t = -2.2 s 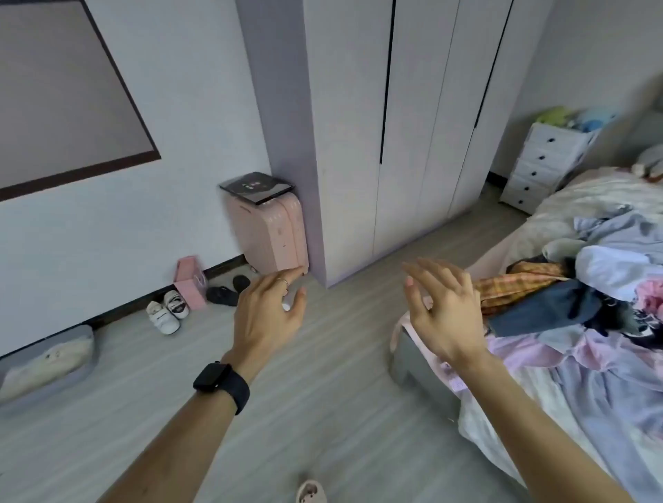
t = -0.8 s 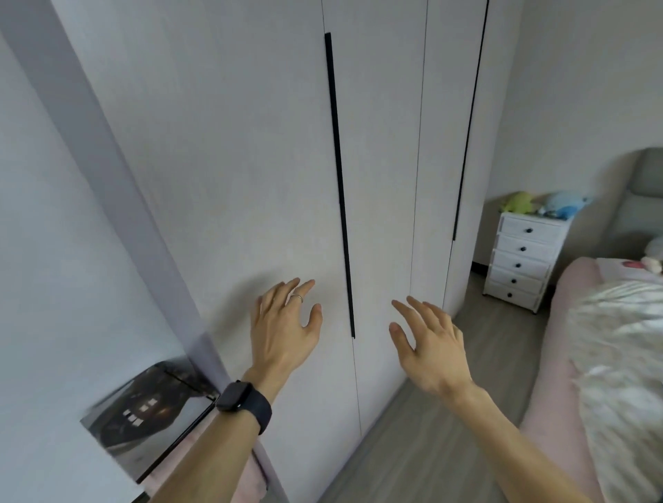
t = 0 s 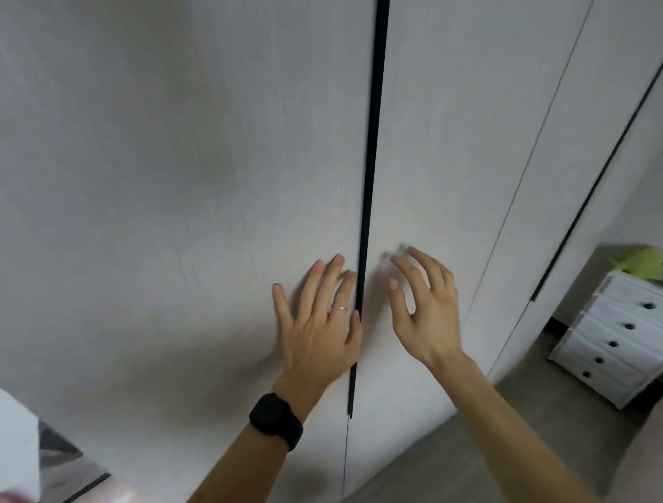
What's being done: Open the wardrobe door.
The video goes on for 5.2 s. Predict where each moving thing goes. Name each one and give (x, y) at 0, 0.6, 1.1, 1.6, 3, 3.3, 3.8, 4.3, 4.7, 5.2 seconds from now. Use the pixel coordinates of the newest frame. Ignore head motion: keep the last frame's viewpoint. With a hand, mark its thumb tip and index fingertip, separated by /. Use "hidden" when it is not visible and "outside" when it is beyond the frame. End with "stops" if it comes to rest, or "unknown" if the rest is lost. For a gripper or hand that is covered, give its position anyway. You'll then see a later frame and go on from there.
wardrobe door with black handle: (186, 228) (168, 234) (177, 231) (240, 290) outside outside outside stops
plain wardrobe door: (451, 197) (451, 197) (451, 197) (451, 197) (451, 197) (451, 197) (451, 197) (451, 197) (458, 165) (475, 186)
left hand: (349, 309)/(344, 272) (353, 276)/(340, 275) (359, 286)/(350, 287) (424, 377)/(404, 382) unknown
right hand: (395, 281)/(394, 258) (371, 252)/(373, 219) (371, 252)/(377, 219) (417, 277)/(392, 241) unknown

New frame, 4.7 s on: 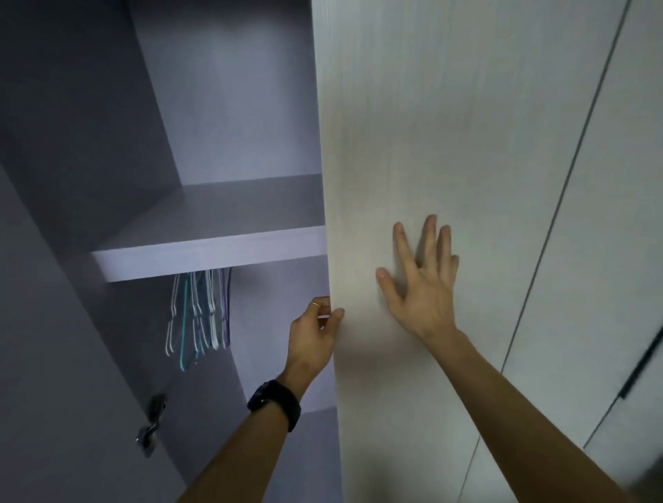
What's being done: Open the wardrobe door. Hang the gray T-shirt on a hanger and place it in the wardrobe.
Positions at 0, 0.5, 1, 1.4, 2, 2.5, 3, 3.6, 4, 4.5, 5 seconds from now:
plain wardrobe door: (440, 218) (431, 242) (470, 339) (576, 354) (656, 340) (654, 301) outside stops
left hand: (339, 307)/(337, 301) (355, 341)/(349, 333) (422, 443)/(423, 411) outside/(585, 446) outside outside outside unknown
right hand: (385, 267)/(407, 226) (389, 305)/(420, 254) outside/(442, 456) outside outside outside outside unknown

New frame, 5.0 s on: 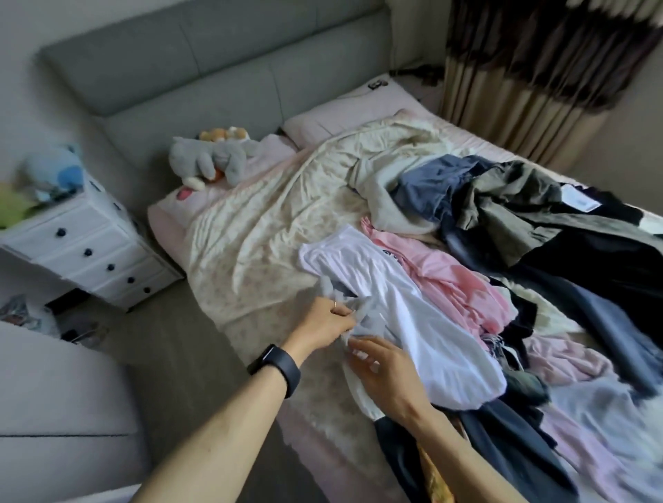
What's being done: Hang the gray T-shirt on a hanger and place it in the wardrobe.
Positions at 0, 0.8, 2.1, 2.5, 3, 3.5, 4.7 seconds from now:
gray T-shirt with dog print: (357, 316) outside outside outside outside outside hidden
left hand: (353, 324)/(348, 327) outside unknown
right hand: (348, 356)/(343, 345) outside outside unknown

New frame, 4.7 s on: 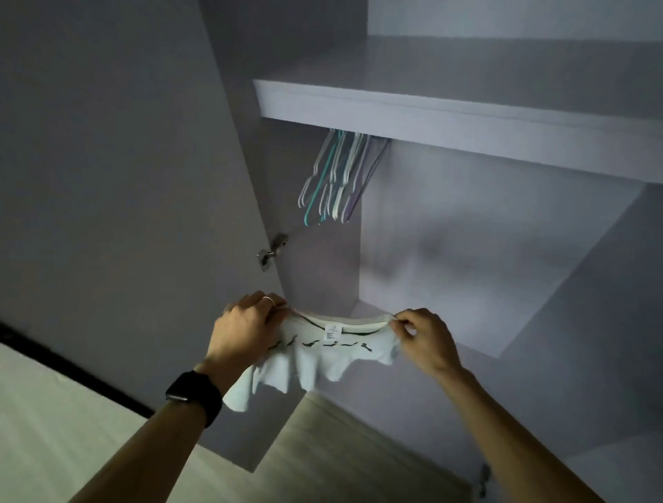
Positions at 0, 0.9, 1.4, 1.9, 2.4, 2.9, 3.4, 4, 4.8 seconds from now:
gray T-shirt with dog print: (316, 353) (244, 299) (238, 317) (323, 379) (362, 442) (338, 386) (349, 409) (274, 355) (320, 342)
purple wire hanger: (365, 181) (354, 165) (376, 156) (390, 276) (389, 351) (441, 309) (405, 209) (302, 261) (321, 227)
left hand: (281, 306)/(282, 306) (205, 220)/(219, 199) (222, 239)/(220, 234) (331, 317)/(337, 298) (341, 340)/(358, 339) (336, 320)/(344, 298) (322, 306)/(327, 299) (191, 230)/(202, 227) (232, 221)/(235, 218)
right hand: (393, 324)/(394, 326) (343, 188)/(343, 193) (385, 174)/(391, 185) (425, 335)/(431, 372) (408, 368)/(408, 376) (478, 277)/(474, 309) (426, 204)/(429, 206) (342, 257)/(355, 273) (305, 211)/(337, 224)

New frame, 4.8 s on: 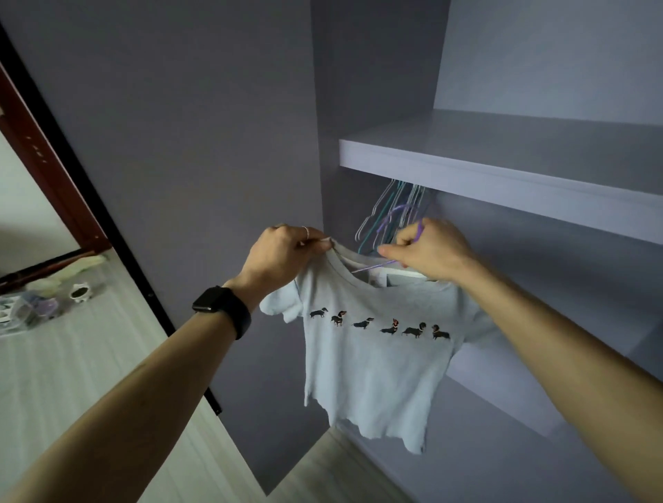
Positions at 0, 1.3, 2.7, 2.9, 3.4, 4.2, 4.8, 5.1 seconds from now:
gray T-shirt with dog print: (373, 347) (418, 384) (453, 463) (496, 461) (592, 404) (651, 380) (651, 327) (651, 327)
purple wire hanger: (388, 259) (439, 289) (515, 363) (565, 349) (653, 317) outside outside outside
left hand: (327, 241)/(328, 240) (414, 283)/(414, 283) (478, 330)/(491, 323) (494, 276)/(519, 257) (585, 239)/(606, 197) (588, 243)/(602, 207) (578, 281)/(600, 221) (535, 442)/(558, 401)
right hand: (380, 243)/(402, 257) (495, 324)/(496, 322) (579, 435)/(571, 439) (621, 415)/(613, 425) outside outside outside outside

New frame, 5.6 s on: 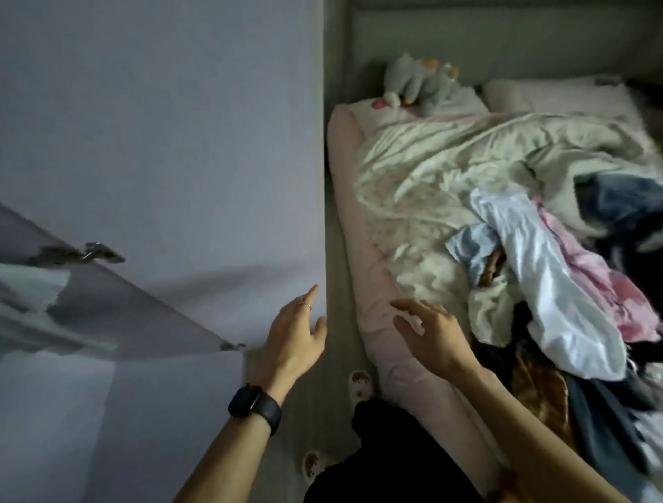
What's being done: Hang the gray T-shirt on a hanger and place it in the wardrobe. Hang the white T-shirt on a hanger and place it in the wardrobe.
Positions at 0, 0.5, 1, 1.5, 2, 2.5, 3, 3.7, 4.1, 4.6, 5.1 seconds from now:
white T-shirt with black print: (549, 285) (549, 285) (549, 285) (559, 262) (605, 285) (577, 251) (339, 341) (208, 399) (207, 418) outside outside
left hand: (321, 314)/(312, 279) (479, 271)/(487, 242) (502, 232)/(496, 217) (486, 251)/(482, 240) (519, 207)/(514, 187) (545, 229)/(532, 216) (291, 312)/(289, 309) (34, 483)/(45, 461) outside outside outside
right hand: (397, 321)/(392, 306) (573, 308)/(577, 292) (577, 239)/(586, 238) (516, 223)/(523, 217) (609, 202)/(607, 190) outside/(647, 168) (417, 266)/(409, 269) (219, 277)/(214, 283) (142, 297)/(156, 293) (21, 423)/(26, 414) outside

